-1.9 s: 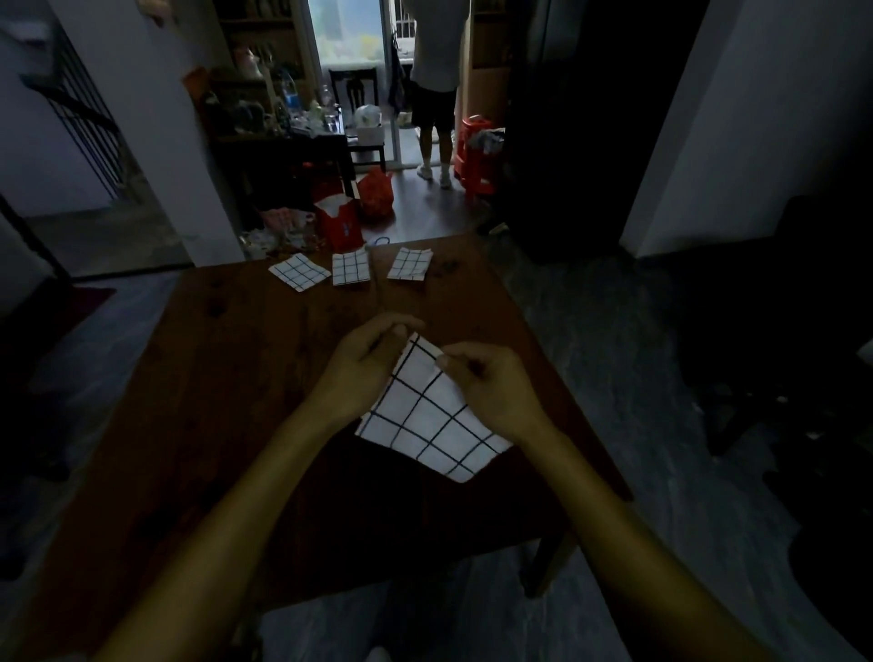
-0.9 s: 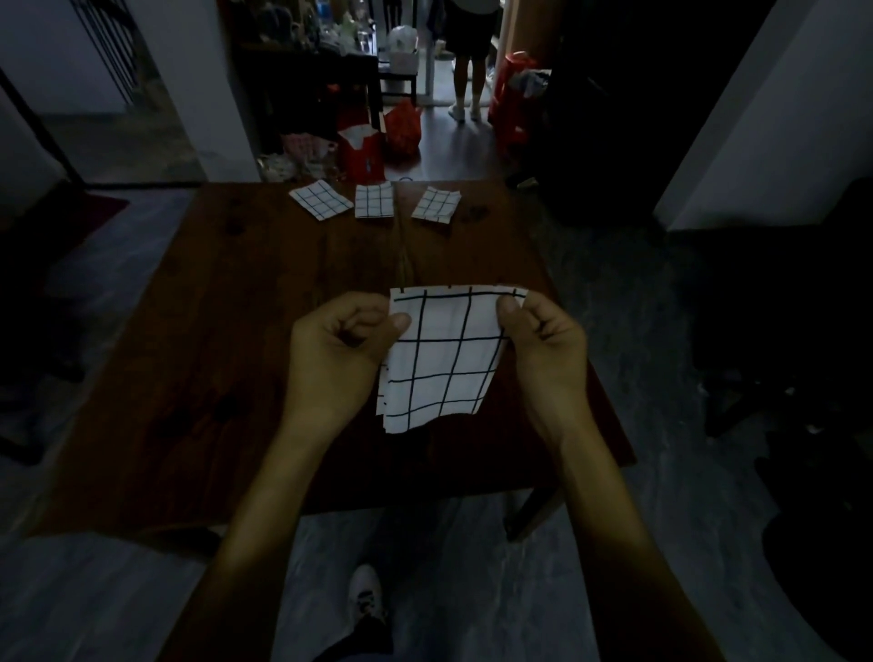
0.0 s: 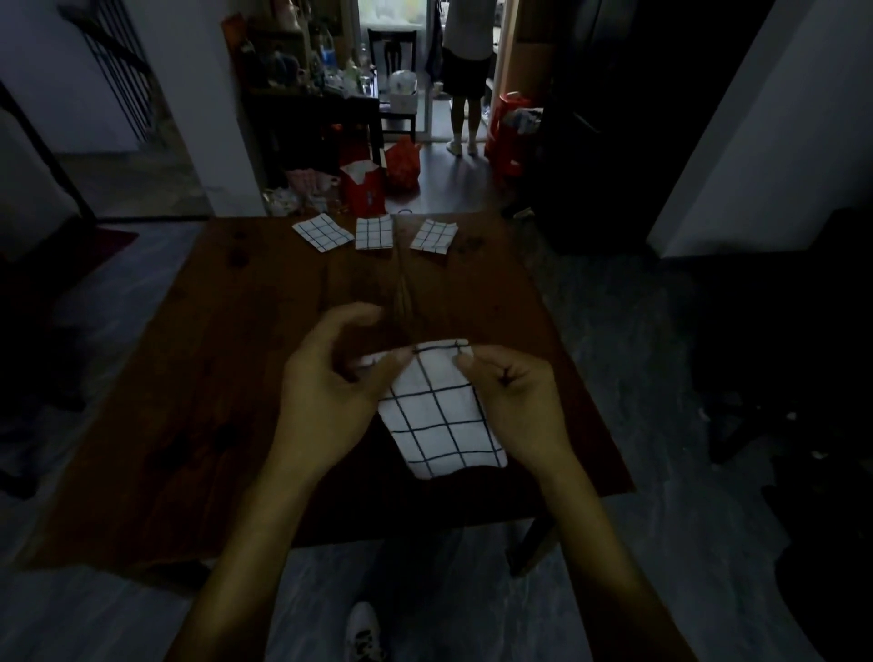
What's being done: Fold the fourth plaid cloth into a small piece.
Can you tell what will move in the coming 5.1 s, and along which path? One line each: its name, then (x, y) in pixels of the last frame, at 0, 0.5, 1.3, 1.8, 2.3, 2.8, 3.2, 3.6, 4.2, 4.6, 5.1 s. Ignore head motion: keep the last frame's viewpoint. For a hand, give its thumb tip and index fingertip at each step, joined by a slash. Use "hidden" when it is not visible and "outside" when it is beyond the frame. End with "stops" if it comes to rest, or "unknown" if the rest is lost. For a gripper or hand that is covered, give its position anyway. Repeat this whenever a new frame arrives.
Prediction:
white plaid cloth: (436, 408) (416, 425) (419, 423) (450, 500) (318, 540) outside outside outside outside outside outside
left hand: (404, 351)/(387, 315) (383, 324)/(386, 341) (378, 306)/(380, 320) (450, 379)/(455, 397) (268, 422)/(270, 440) outside outside outside outside outside outside
right hand: (460, 360)/(448, 358) (416, 353)/(407, 368) (491, 398)/(478, 401) (475, 390)/(470, 436) (360, 465)/(366, 480) (122, 514)/(178, 538) outside outside outside outside outside

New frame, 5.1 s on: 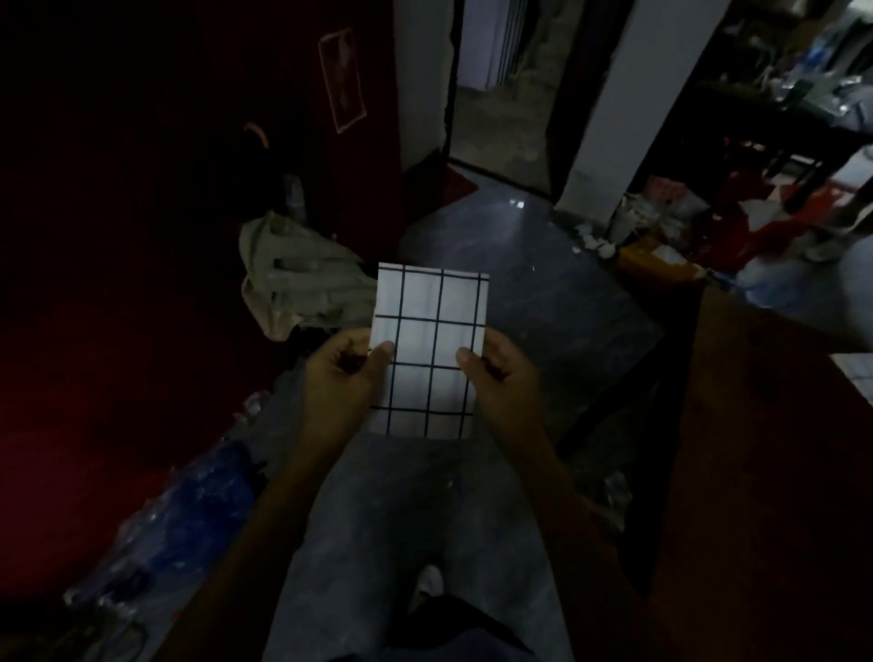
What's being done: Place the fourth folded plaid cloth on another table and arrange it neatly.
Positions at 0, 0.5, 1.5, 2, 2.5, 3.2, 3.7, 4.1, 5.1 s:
white plaid cloth: (428, 351) (471, 194) (662, 108) (746, 117) (840, 144) outside (843, 318) (797, 363) (795, 364)
white plaid cloth: (858, 374) (858, 374) (858, 374) (858, 374) (858, 374) (858, 374) (858, 374) (858, 374) outside
left hand: (388, 346)/(389, 354) (446, 179)/(444, 173) (648, 90)/(654, 86) (739, 103)/(747, 99) (844, 134)/(859, 132) outside outside (842, 376)/(851, 400) outside
right hand: (458, 354)/(461, 332) (496, 187)/(513, 171) (680, 110)/(701, 103) (763, 117)/(789, 118) (847, 149)/outside outside (828, 312)/(822, 326) (771, 351)/(759, 365) outside

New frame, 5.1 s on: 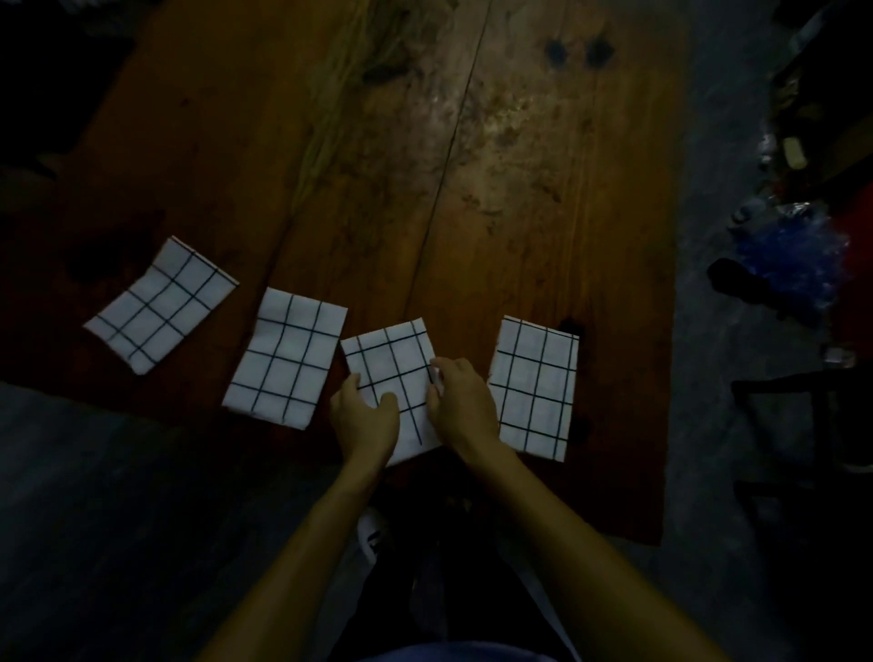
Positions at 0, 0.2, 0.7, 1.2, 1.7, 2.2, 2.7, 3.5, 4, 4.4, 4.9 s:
white plaid cloth: (397, 388) (405, 382) (414, 362) stops
white plaid cloth: (286, 358) (286, 358) (286, 358) (286, 358) (293, 354) (291, 352) (285, 339) stops
left hand: (388, 393)/(356, 372) (390, 377)/(363, 352) (403, 366)/(381, 332) (453, 413)/(433, 367) (296, 395)/(272, 346) (248, 421)/(265, 375) (247, 393)/(255, 363) (124, 341)/(123, 300) (106, 334)/(117, 313) (145, 293)/(155, 251) (168, 279)/(175, 243)
right hand: (429, 380)/(430, 357) (437, 382)/(436, 362) (451, 373)/(454, 352) (508, 397)/(523, 364) (330, 416)/(337, 367) (265, 435)/(271, 385) (268, 398)/(276, 353) (148, 370)/(167, 322) (137, 333)/(170, 298) (160, 295)/(184, 261) (165, 287)/(195, 256)

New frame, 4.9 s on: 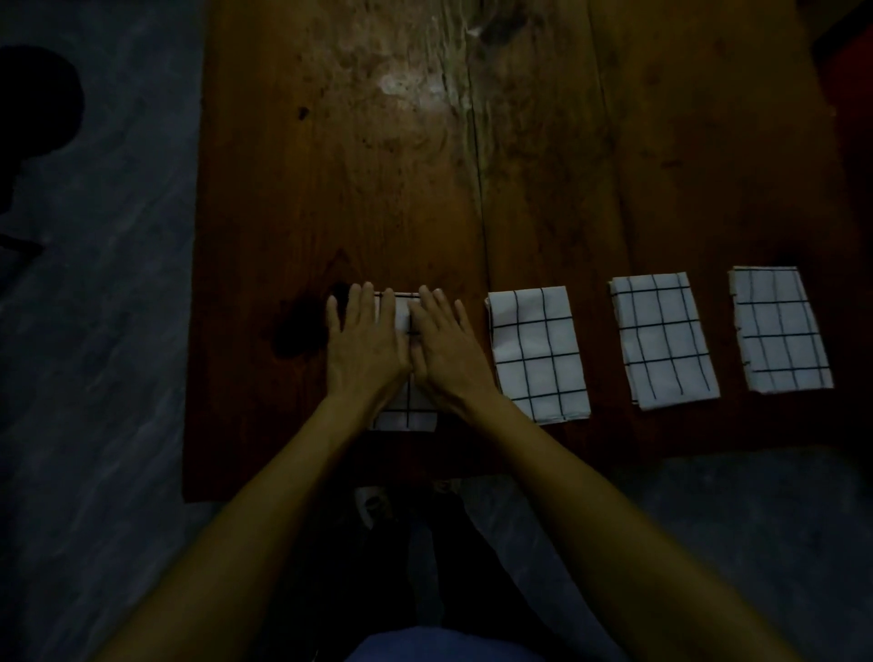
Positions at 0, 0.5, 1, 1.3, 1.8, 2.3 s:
left hand: (402, 327)/(384, 285) (526, 335)/(515, 291) (505, 328)/(485, 282) (385, 368)/(347, 329) (388, 387)/(358, 351) (526, 361)/(516, 321)
right hand: (412, 338)/(413, 294) (528, 332)/(534, 290) (524, 334)/(552, 293) (422, 373)/(432, 325) (411, 381)/(417, 338) (548, 360)/(564, 327)

